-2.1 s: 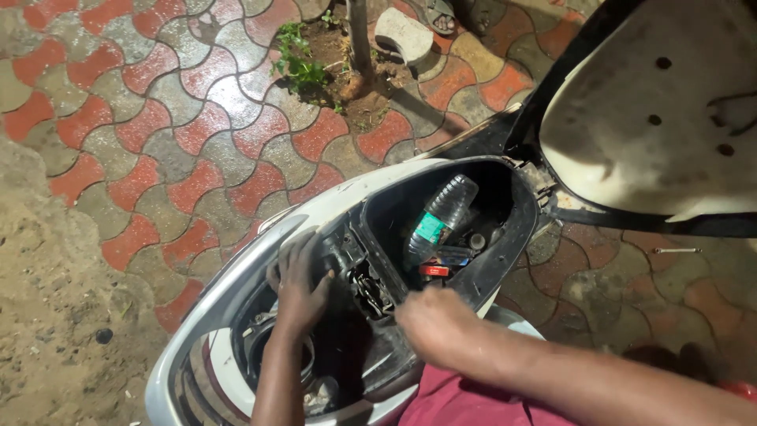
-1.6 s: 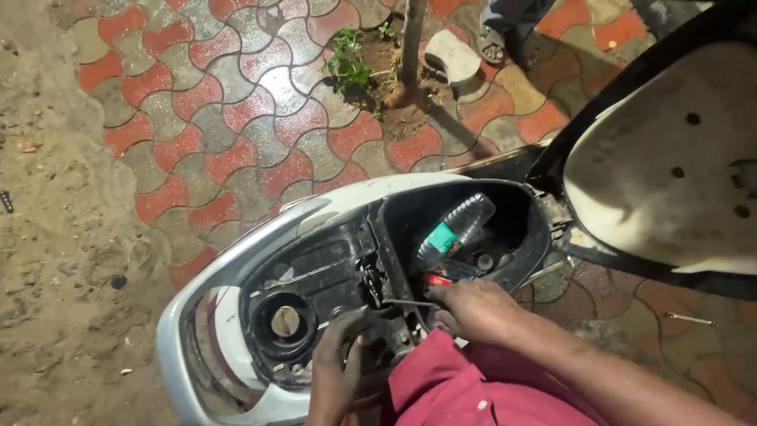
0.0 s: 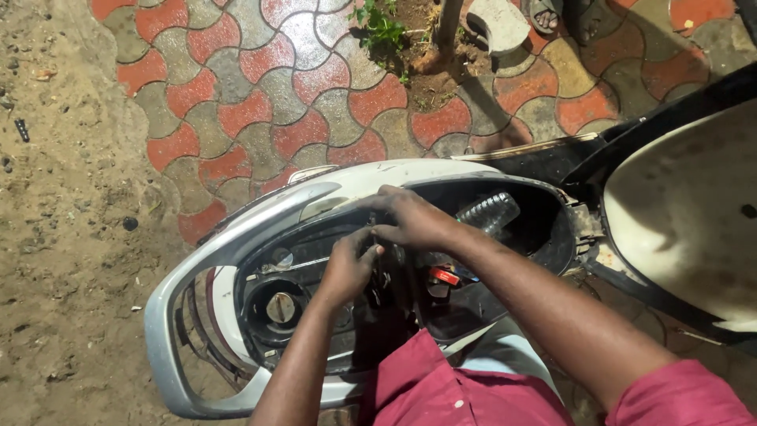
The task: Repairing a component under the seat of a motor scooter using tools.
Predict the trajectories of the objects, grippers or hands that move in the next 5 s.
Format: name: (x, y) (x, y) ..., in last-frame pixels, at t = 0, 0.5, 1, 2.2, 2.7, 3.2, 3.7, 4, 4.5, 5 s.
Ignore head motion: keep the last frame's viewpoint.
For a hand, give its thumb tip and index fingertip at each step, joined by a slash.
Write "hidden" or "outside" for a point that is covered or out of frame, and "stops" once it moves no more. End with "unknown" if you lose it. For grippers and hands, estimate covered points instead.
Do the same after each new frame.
long screwdriver with dark handle: (374, 232) (373, 231) (376, 237) (369, 236) (522, 311) (512, 377) (415, 328) (415, 321) (408, 316) (403, 312)
left hand: (381, 247)/(378, 229) (381, 248)/(379, 231) (379, 248)/(378, 230) (380, 254)/(379, 237) (381, 249)/(385, 210) (367, 265)/(383, 196) (359, 253)/(376, 188) (364, 264)/(380, 189) stops
right hand: (376, 233)/(356, 203) (373, 233)/(358, 204) (344, 164)/(351, 168) (343, 189)/(362, 136) (514, 304)/(515, 305) (529, 396)/(520, 389) (421, 336)/(410, 308) (422, 342)/(408, 300) (411, 332)/(403, 311) (409, 327)/(399, 305)

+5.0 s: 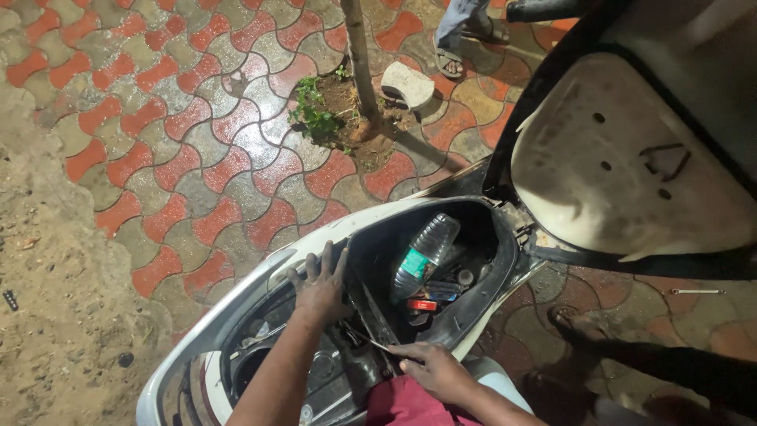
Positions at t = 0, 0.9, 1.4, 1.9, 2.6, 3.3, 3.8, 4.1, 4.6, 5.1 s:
long screwdriver with dark handle: (395, 353) (387, 349) (383, 348) (396, 350) (368, 313) (370, 305) (365, 300) (364, 297) (388, 311) (592, 412)
left hand: (350, 320)/(345, 248) (351, 315)/(345, 247) (348, 315)/(342, 247) (349, 325)/(343, 250) (342, 319)/(343, 250) (346, 320)/(346, 250) (343, 314)/(345, 250) (344, 311)/(346, 250) (342, 298)/(346, 243) (327, 325)/(324, 297)
right hand: (403, 365)/(390, 348) (402, 364)/(388, 345) (396, 361)/(385, 345) (399, 359)/(389, 342) (372, 331)/(371, 327) (360, 327)/(372, 323) (364, 311)/(366, 311) (363, 311)/(367, 306) (376, 341)/(396, 329) (568, 418)/(572, 407)

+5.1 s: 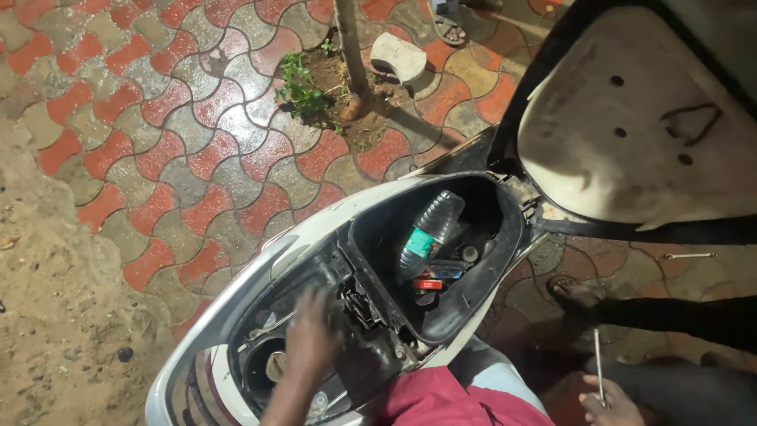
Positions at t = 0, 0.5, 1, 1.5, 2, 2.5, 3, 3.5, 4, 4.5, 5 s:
long screwdriver with dark handle: (601, 381) (546, 375) outside outside outside (442, 354) (414, 341) (410, 339) (420, 343) (411, 334) (517, 384)
left hand: (339, 312)/(333, 283) (362, 336)/(366, 298) (345, 338)/(361, 299) (338, 352)/(357, 325) (306, 321)/(302, 296) (348, 307)/(320, 243) (342, 295)/(333, 242) (346, 294)/(334, 239) (348, 297)/(333, 240) (342, 287)/(331, 251) (345, 324)/(352, 307)
right hand: (578, 388)/(581, 377) (540, 397)/(542, 385) outside outside outside (466, 377)/(454, 349) (424, 356)/(415, 334) (419, 355)/(412, 335) (437, 360)/(432, 350) (421, 348)/(409, 324) (515, 403)/(513, 382)

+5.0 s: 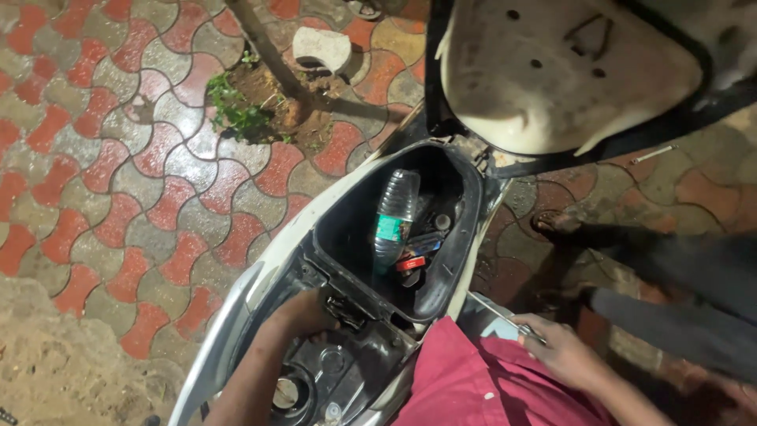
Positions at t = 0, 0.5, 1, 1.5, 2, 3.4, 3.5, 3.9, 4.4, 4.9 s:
long screwdriver with dark handle: (513, 322) (521, 324) (521, 311) (524, 309) (525, 314) (405, 320) stops
left hand: (335, 322)/(338, 304) (332, 317)/(340, 308) (344, 298)/(329, 301) (337, 295)/(324, 297) (331, 293)/(324, 301) (316, 313)/(260, 293) (323, 311)/(262, 290) (343, 318)/(267, 286) stops
right hand: (516, 340)/(510, 321) (527, 345)/(521, 328) (531, 329)/(526, 311) (529, 324)/(527, 307) (531, 326)/(525, 310) (424, 331)/(411, 314) (427, 330)/(415, 313) (426, 332)/(410, 319) stops

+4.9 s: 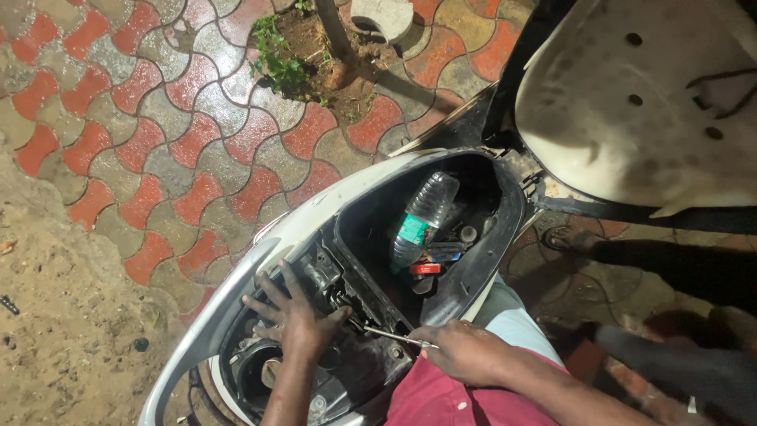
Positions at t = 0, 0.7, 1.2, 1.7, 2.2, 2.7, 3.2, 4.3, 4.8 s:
long screwdriver with dark handle: (412, 341) (409, 340) (414, 338) (405, 330) (403, 326) (393, 331) (388, 326) (531, 355) (517, 351)
left hand: (348, 313)/(277, 263) (348, 312)/(278, 262) (348, 310)/(277, 262) (350, 312)/(281, 263) (349, 311)/(281, 264) (351, 311)/(284, 266) (352, 309)/(283, 267) (335, 315)/(344, 336) (331, 311)/(339, 330)
right hand: (425, 353)/(412, 336) (427, 353)/(412, 336) (431, 354)/(417, 335) (423, 341)/(409, 325) (411, 336)/(399, 321) (400, 338)/(392, 326) (394, 328)/(387, 320) (540, 375)/(537, 367) (532, 372)/(523, 362)

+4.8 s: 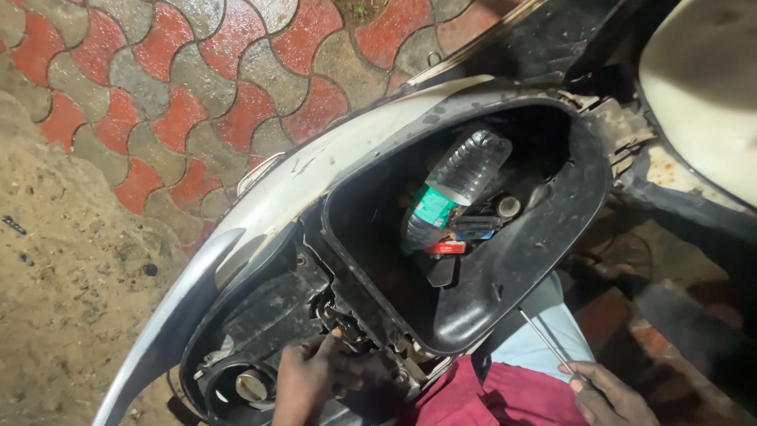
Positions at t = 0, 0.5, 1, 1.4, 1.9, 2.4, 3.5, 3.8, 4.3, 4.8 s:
long screwdriver with dark handle: (561, 359) (557, 357) (562, 356) (575, 349) (604, 343) (619, 336) (631, 365) (618, 369) (615, 382) (612, 384)
left hand: (337, 329)/(347, 348) (343, 323)/(350, 347) (343, 323)/(352, 340) (339, 324)/(348, 337) (345, 327)/(353, 359) (342, 331)/(354, 360) (304, 328)/(314, 273) (299, 331)/(330, 276) (297, 323)/(353, 292) (300, 325)/(354, 294)
right hand: (576, 388)/(566, 372) (568, 378)/(560, 370) (575, 377)/(562, 364) (586, 371)/(572, 359) (621, 365)/(601, 345) (626, 359)/(614, 345) (635, 383)/(624, 371) (621, 389)/(609, 374) (617, 401)/(607, 386) (615, 404)/(603, 387)

